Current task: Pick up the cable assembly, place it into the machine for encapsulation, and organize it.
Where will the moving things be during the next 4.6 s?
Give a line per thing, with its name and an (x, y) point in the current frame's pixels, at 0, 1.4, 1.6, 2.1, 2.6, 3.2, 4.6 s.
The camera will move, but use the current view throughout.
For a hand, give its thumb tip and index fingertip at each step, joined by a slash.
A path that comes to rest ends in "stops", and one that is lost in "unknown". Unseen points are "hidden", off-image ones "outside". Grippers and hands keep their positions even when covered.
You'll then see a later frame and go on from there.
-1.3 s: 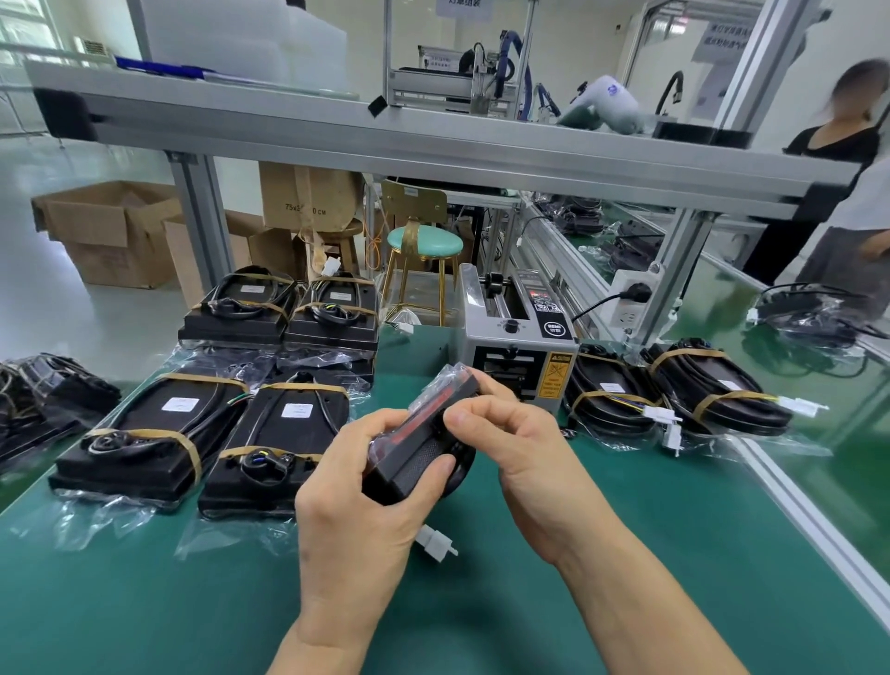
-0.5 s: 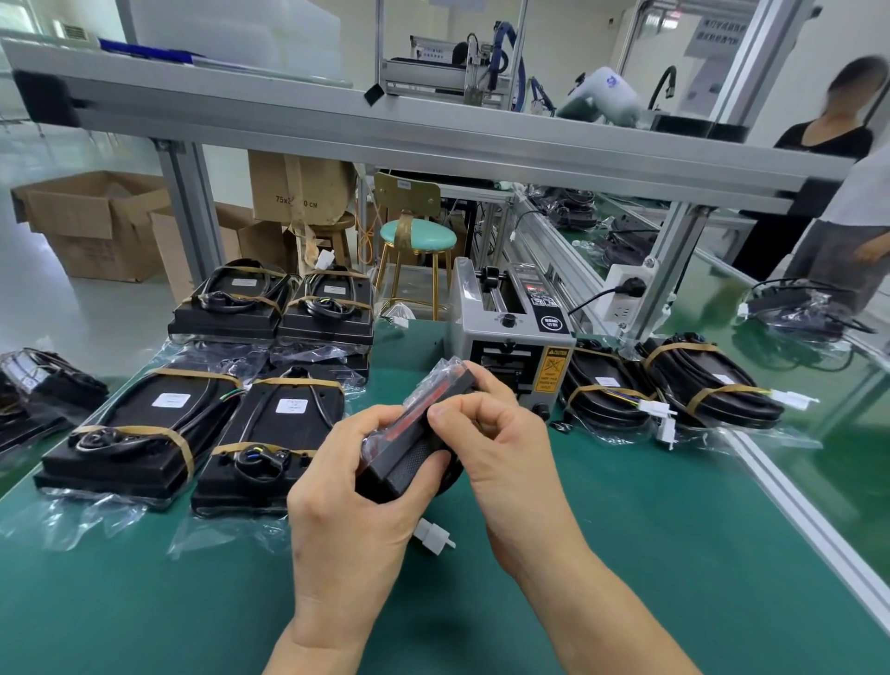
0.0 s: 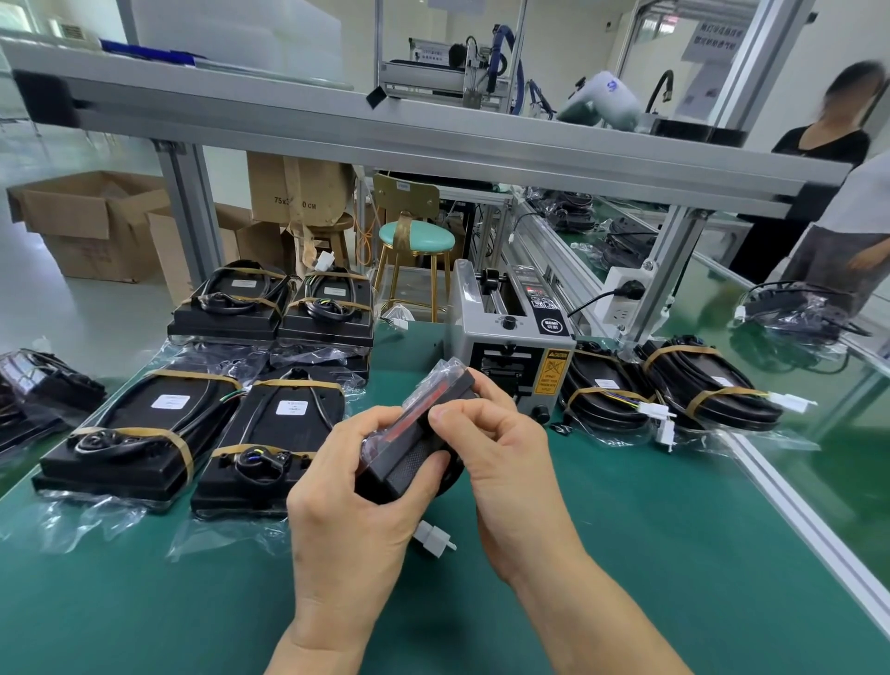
black lamp unit with banded cable: (413, 434) (397, 435) (403, 467) (421, 463) (404, 464) (410, 472) (386, 484)
left hand: (444, 456)/(407, 410) (426, 456)/(381, 418) (358, 461)/(342, 422) (418, 522)/(380, 408) (392, 517)/(353, 448) (407, 529)/(372, 466) (408, 519)/(371, 464)
right hand: (427, 417)/(417, 429) (450, 413)/(465, 367) (442, 532)/(436, 407) (452, 486)/(429, 421) (498, 423)/(477, 373) (507, 358)/(511, 367) (379, 479)/(375, 496)

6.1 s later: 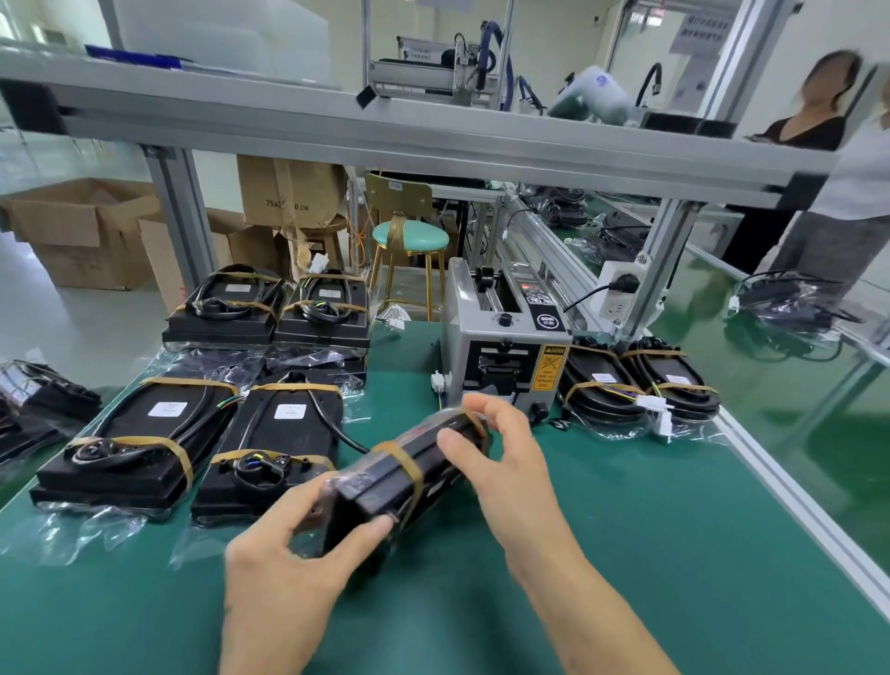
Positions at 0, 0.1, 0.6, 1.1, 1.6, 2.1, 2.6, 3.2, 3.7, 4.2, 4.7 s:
black lamp unit with banded cable: (403, 480) (398, 498) (442, 478) (453, 475) (441, 470) stops
left hand: (394, 539)/(357, 478) (368, 553)/(344, 475) (469, 460)/(468, 388) (486, 466)/(466, 403) (469, 466)/(436, 437) (467, 466)/(438, 442) (464, 470)/(435, 443) (462, 471)/(435, 449) stops
right hand: (441, 444)/(451, 407) (466, 451)/(458, 409) (471, 434)/(458, 427) (518, 361)/(515, 367) (507, 357)/(514, 364) (465, 442)/(460, 453) (455, 444)/(449, 453) (462, 449)/(458, 473) (455, 444)/(452, 459) (461, 449)/(456, 471) (456, 446)/(450, 457)

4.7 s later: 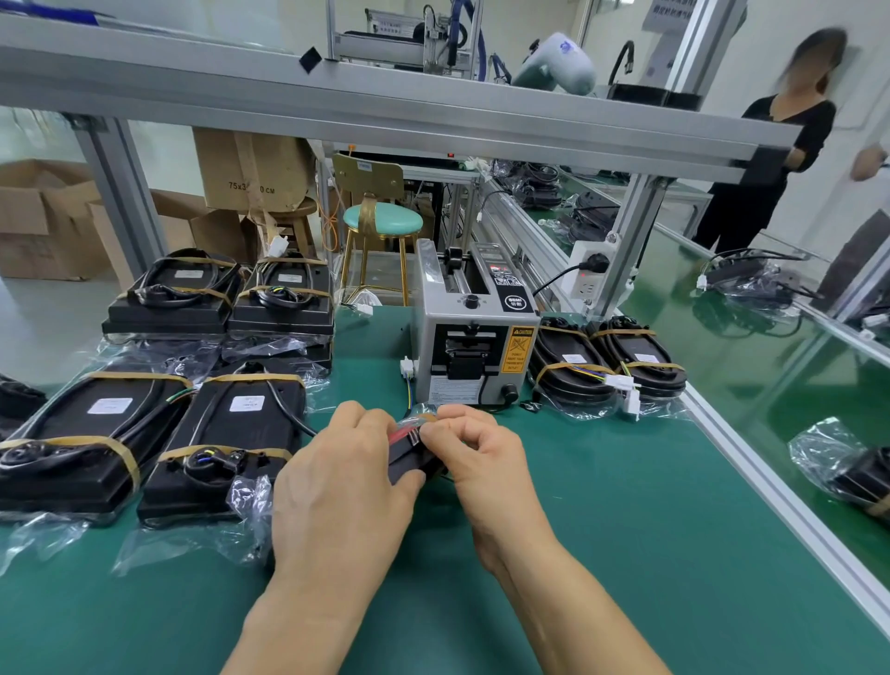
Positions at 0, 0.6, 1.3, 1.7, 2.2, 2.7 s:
black lamp unit with banded cable: (406, 454) (405, 455) (410, 453) (377, 466) (314, 469) (236, 473)
left hand: (425, 462)/(394, 441) (423, 458)/(395, 437) (430, 471)/(402, 426) (351, 517)/(356, 404) unknown
right hand: (419, 434)/(412, 446) (428, 437)/(437, 416) (419, 446)/(439, 401) (505, 443)/(539, 403) unknown

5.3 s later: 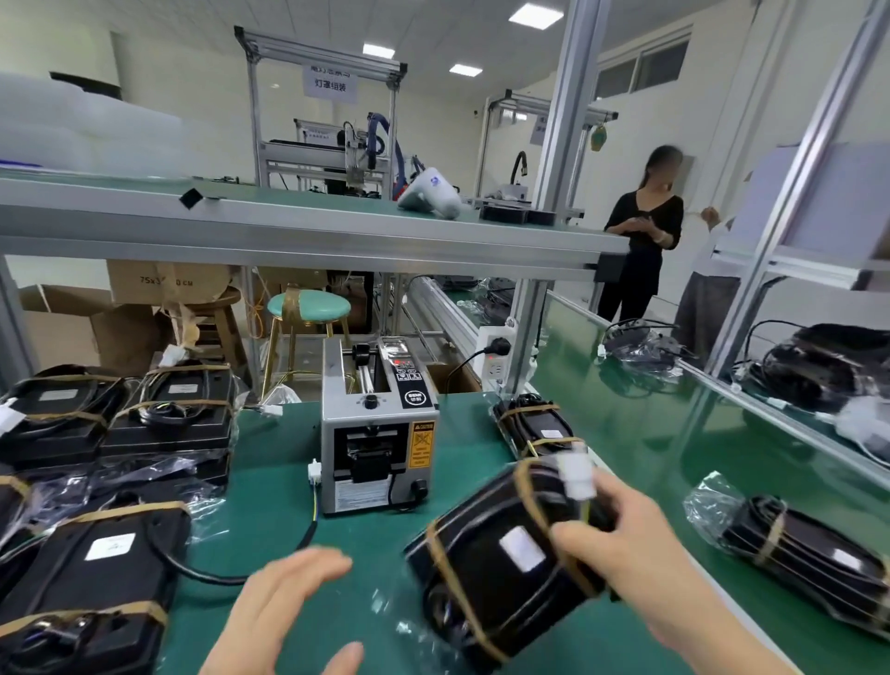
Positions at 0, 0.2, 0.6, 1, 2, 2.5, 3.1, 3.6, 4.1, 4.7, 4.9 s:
black lamp unit with banded cable: (508, 560) (379, 589) (244, 602) (244, 593) (265, 590) (260, 595) (262, 607) (270, 614) (286, 616) (276, 620) (275, 621)
right hand: (539, 549)/(520, 489) (396, 570)/(349, 501) (269, 636)/(236, 662) (277, 620)/(270, 620) (394, 455)/(382, 470) (376, 448)/(381, 452) (288, 573)/(305, 585) (297, 567)/(295, 589) (314, 576)/(304, 599) (303, 581)/(298, 608) (301, 578)/(296, 605)

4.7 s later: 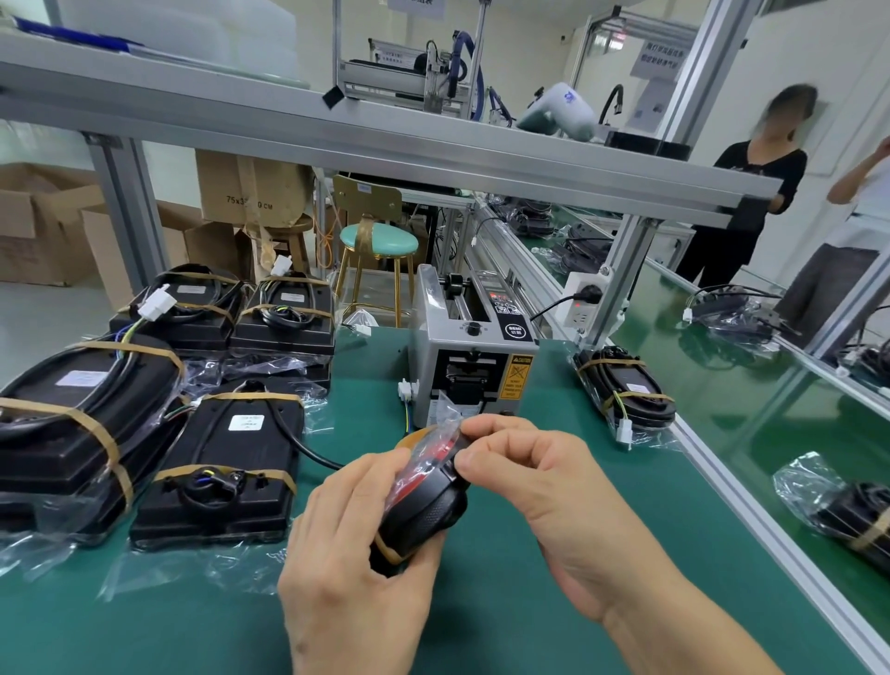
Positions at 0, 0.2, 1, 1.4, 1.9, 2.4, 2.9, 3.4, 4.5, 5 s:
black lamp unit with banded cable: (417, 498) (416, 498) (424, 502) (417, 504) (403, 502) (407, 498) (409, 507) (415, 497) (423, 488) (400, 505)
left hand: (440, 512)/(411, 456) (442, 511)/(412, 457) (447, 518)/(417, 462) (444, 516)/(413, 463) (394, 552)/(341, 451) (402, 531)/(396, 445) (402, 551)/(372, 445) (398, 533)/(371, 455) (396, 513)/(384, 464) (385, 588)/(368, 489)
right hand: (449, 468)/(453, 488) (448, 466)/(452, 485) (454, 477)/(458, 488) (434, 458)/(465, 414) (448, 554)/(433, 448) (442, 512)/(417, 453) (353, 462)/(369, 478) (534, 387)/(537, 403) (501, 379)/(497, 399) (483, 380)/(488, 383)

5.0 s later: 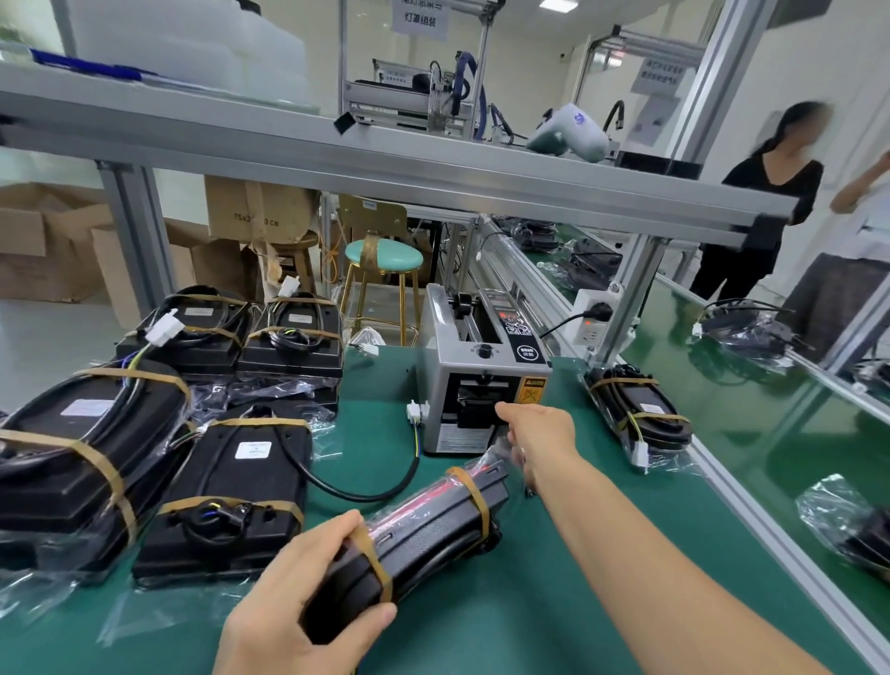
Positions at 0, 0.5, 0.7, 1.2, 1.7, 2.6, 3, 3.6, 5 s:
black lamp unit with banded cable: (414, 543) (407, 547) (404, 544) (408, 549) (422, 547) (402, 558) (403, 558) (407, 561) (459, 534)
left hand: (399, 634)/(381, 526) (398, 637)/(376, 526) (405, 641)/(374, 530) (453, 577)/(387, 519) (373, 589)/(392, 530) (401, 586)/(407, 542) (403, 580)/(402, 544) (401, 590)/(405, 547) (493, 543)/(494, 426)
right hand: (495, 403)/(501, 407) (478, 393)/(496, 403) (487, 383)/(491, 387) (424, 510)/(427, 545) (455, 552)/(453, 571) (411, 560)/(414, 565) (407, 558)/(410, 562) (403, 567)/(415, 594) (497, 460)/(490, 469)

